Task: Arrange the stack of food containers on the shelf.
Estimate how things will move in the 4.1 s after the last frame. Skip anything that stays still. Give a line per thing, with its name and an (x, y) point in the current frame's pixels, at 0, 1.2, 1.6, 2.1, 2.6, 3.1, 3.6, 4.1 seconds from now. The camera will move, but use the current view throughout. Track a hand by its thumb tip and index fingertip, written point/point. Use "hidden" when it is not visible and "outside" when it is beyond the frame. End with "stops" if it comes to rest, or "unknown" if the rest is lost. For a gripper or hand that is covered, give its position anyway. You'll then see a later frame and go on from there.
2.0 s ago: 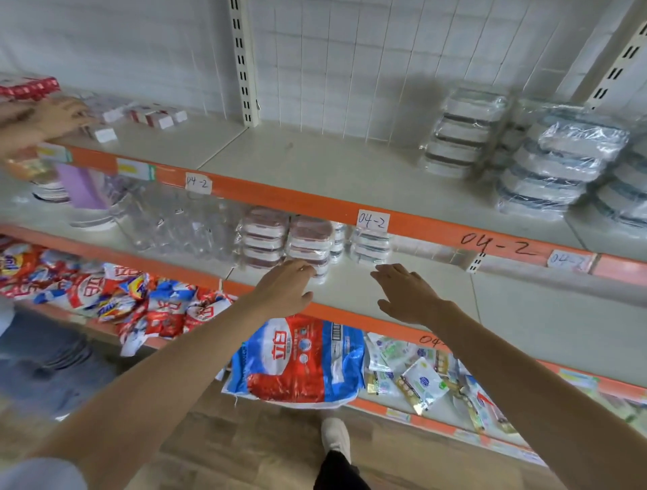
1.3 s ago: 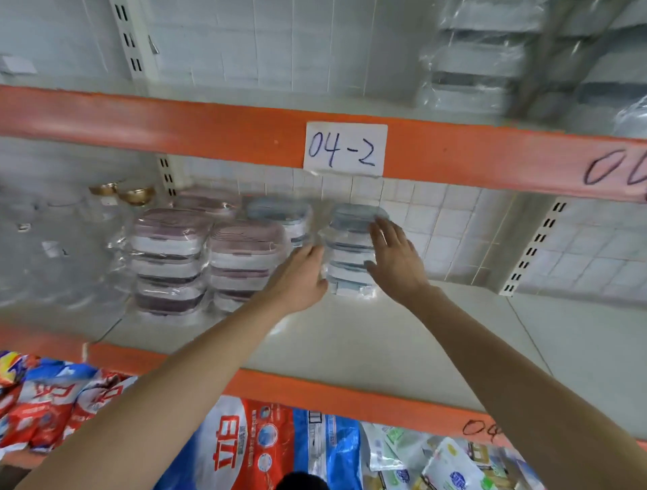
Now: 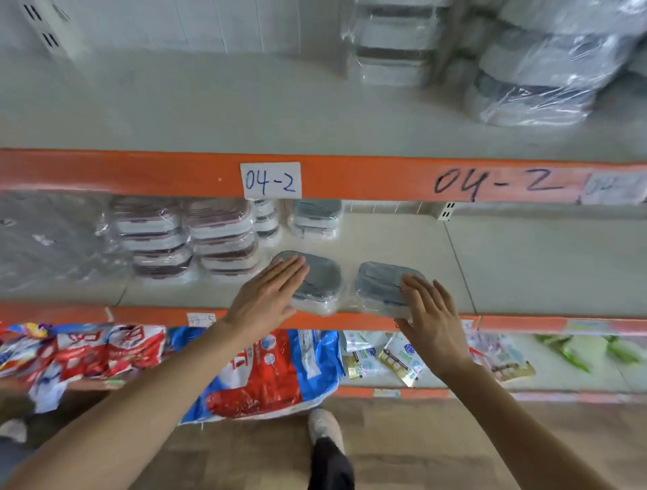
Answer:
wrapped blue-lid food container: (388, 287) (395, 91) (407, 102) stops
wrapped blue-lid food container: (308, 281) (306, 75) outside (405, 40) (405, 36) (417, 47) stops
left hand: (285, 315)/(300, 265) (309, 121)/(304, 45) (367, 24)/outside (396, 93)/(387, 2) (377, 88)/(353, 71) (298, 115)/(299, 109) (225, 213)/(230, 199) (192, 334)/(205, 301)
right hand: (404, 329)/(407, 290) (416, 96)/(418, 69) outside (430, 82)/(432, 13) (427, 83)/(420, 13) (383, 98)/(351, 88) (322, 203)/(295, 180) (304, 321)/(280, 272)

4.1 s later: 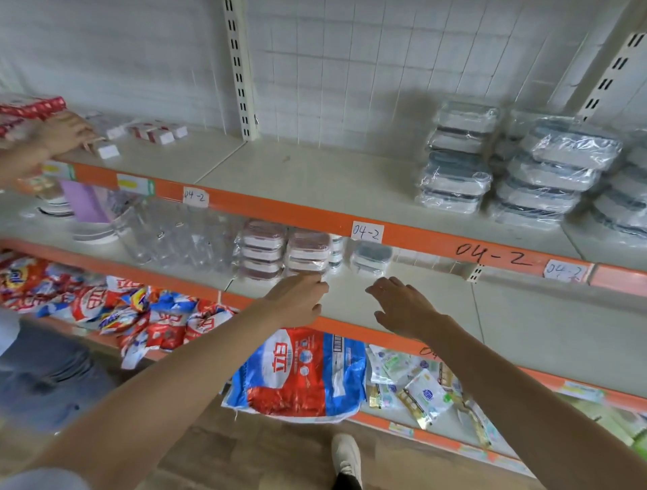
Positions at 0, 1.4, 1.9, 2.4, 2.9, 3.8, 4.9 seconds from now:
wrapped blue-lid food container: (373, 254) (424, 302) (420, 335) (439, 303) (464, 162) stops
wrapped blue-lid food container: (369, 268) (392, 287) (384, 310) (371, 284) (380, 159) (481, 134) (439, 104)
left hand: (320, 298)/(324, 286) (387, 300)/(384, 275) (384, 327)/(380, 294) (367, 316)/(365, 255) (386, 185)/(366, 131) (483, 153)/(476, 110) (433, 91)/(424, 93)
right hand: (373, 307)/(362, 280) (413, 321)/(437, 292) (410, 354)/(434, 324) (426, 338)/(462, 281) (457, 197)/(479, 136) (505, 129)/(498, 97) (430, 108)/(453, 79)

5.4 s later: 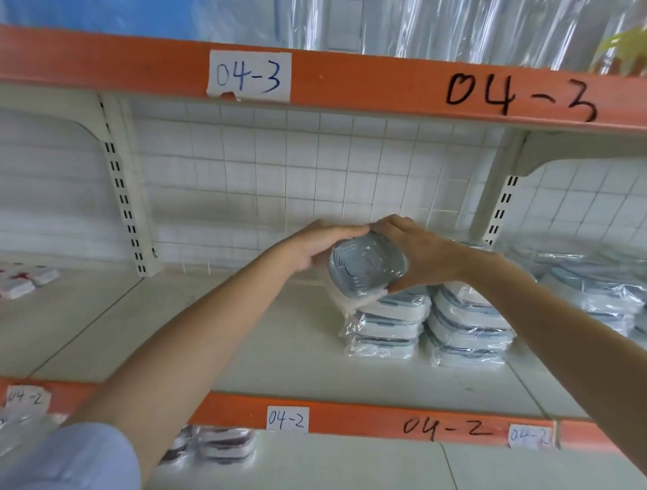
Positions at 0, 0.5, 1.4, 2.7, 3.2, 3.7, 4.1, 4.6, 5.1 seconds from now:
wrapped blue-lid food container: (363, 268) (392, 266) (395, 267) stops
wrapped pink-lid food container: (230, 405) (230, 405) (230, 405) (230, 405) (228, 405) (277, 414) (299, 464) outside (268, 356)
wrapped pink-lid food container: (227, 427) (227, 427) (227, 427) (227, 427) (227, 427) (228, 419) (233, 434) (138, 486) (190, 363)
left hand: (370, 230)/(365, 241) (374, 284)/(359, 268) (356, 299)/(344, 291) outside (191, 476)/(189, 459) (234, 441)/(226, 401) (229, 450)/(234, 412) outside/(121, 474) (191, 386)/(188, 335)
right hand: (382, 291)/(364, 219) (396, 287)/(401, 247) (390, 285)/(384, 244) outside (235, 433)/(242, 384) (288, 443)/(292, 412) outside/(315, 464) outside/(270, 487) (285, 378)/(288, 337)

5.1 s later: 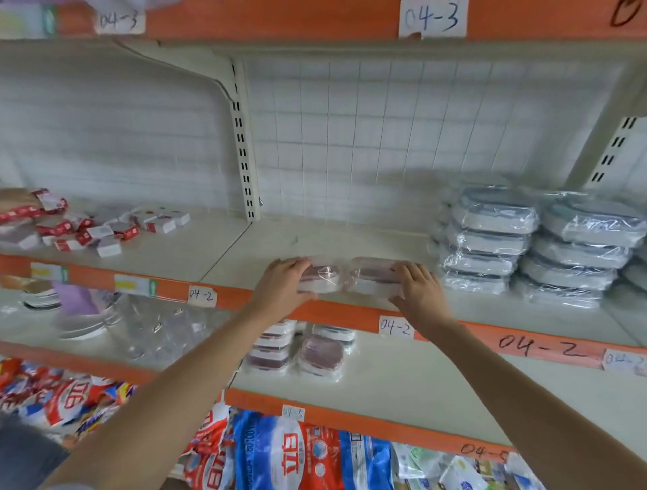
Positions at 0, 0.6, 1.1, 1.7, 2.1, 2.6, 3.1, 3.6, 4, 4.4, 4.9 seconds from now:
wrapped pink-lid food container: (375, 277) (367, 243) (372, 255) (383, 244) (389, 245) stops
wrapped pink-lid food container: (315, 277) (314, 236) (373, 228) (385, 220) (388, 219) (391, 227) stops
wrapped pink-lid food container: (320, 354) (320, 354) (320, 354) (320, 354) (320, 354) (320, 354) (320, 354) (318, 353) (330, 354) (379, 411) (370, 427)
wrapped pink-lid food container: (320, 370) (320, 370) (320, 370) (320, 370) (320, 370) (320, 370) (320, 370) (320, 370) (320, 370) (329, 370) (313, 397)
left hand: (319, 293)/(313, 256) (319, 256)/(299, 222) (371, 250)/(366, 211) (373, 247)/(371, 225) (357, 244)/(355, 232) (299, 275)/(295, 269) (270, 397)/(279, 378) (280, 408)/(283, 386) (305, 383)/(301, 357) (325, 389)/(321, 349) (309, 427)/(305, 367)
right hand: (390, 295)/(392, 263) (363, 259)/(369, 230) (380, 244)/(374, 210) (392, 235)/(391, 207) (395, 231)/(393, 206) (332, 277)/(321, 267) (313, 399)/(307, 374) (317, 387)/(327, 357) (328, 375)/(339, 346) (374, 433)/(393, 403) (372, 464)/(388, 412)

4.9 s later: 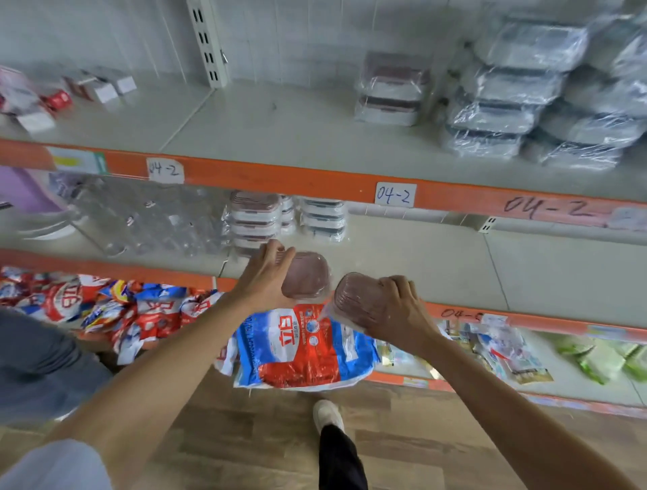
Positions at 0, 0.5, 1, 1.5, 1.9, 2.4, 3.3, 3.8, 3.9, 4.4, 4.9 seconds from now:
wrapped pink-lid food container: (361, 300) (360, 180) (404, 36) (399, 50) stops
wrapped pink-lid food container: (303, 276) (259, 144) (296, 51) outside (413, 11) stops
wrapped blue-lid food container: (319, 194) (319, 194) (319, 194) (319, 194) (319, 194) (319, 194) (319, 194) (319, 194) (319, 194) (322, 185) (383, 239)
left hand: (300, 303)/(293, 249) (267, 185)/(234, 98) (303, 76)/(285, 10) (403, 11)/outside (404, 33)/outside (342, 55)/(337, 36) (262, 238)/(271, 212) (281, 255)/(278, 231) (293, 252)/(288, 232) (307, 224)/(304, 207) (330, 211)/(328, 184)
right hand: (364, 330)/(380, 286) (362, 218)/(386, 149) (401, 58)/(423, 7) (444, 15)/outside (454, 5)/outside (388, 42)/(374, 27) (309, 249)/(295, 222) (322, 257)/(326, 226) (323, 251)/(329, 221) (326, 200)/(330, 172) (386, 260)/(393, 241)

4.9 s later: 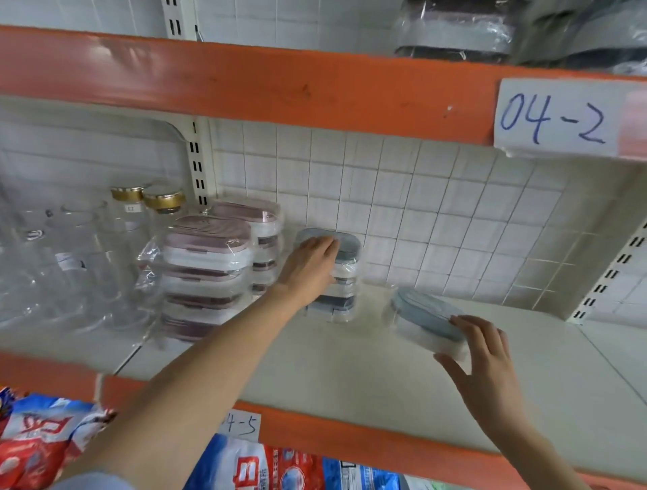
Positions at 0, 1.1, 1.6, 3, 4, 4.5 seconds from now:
wrapped blue-lid food container: (430, 320) hidden outside (499, 51) stops
wrapped blue-lid food container: (331, 252) hidden (317, 34) (454, 56) (479, 57) (479, 57)

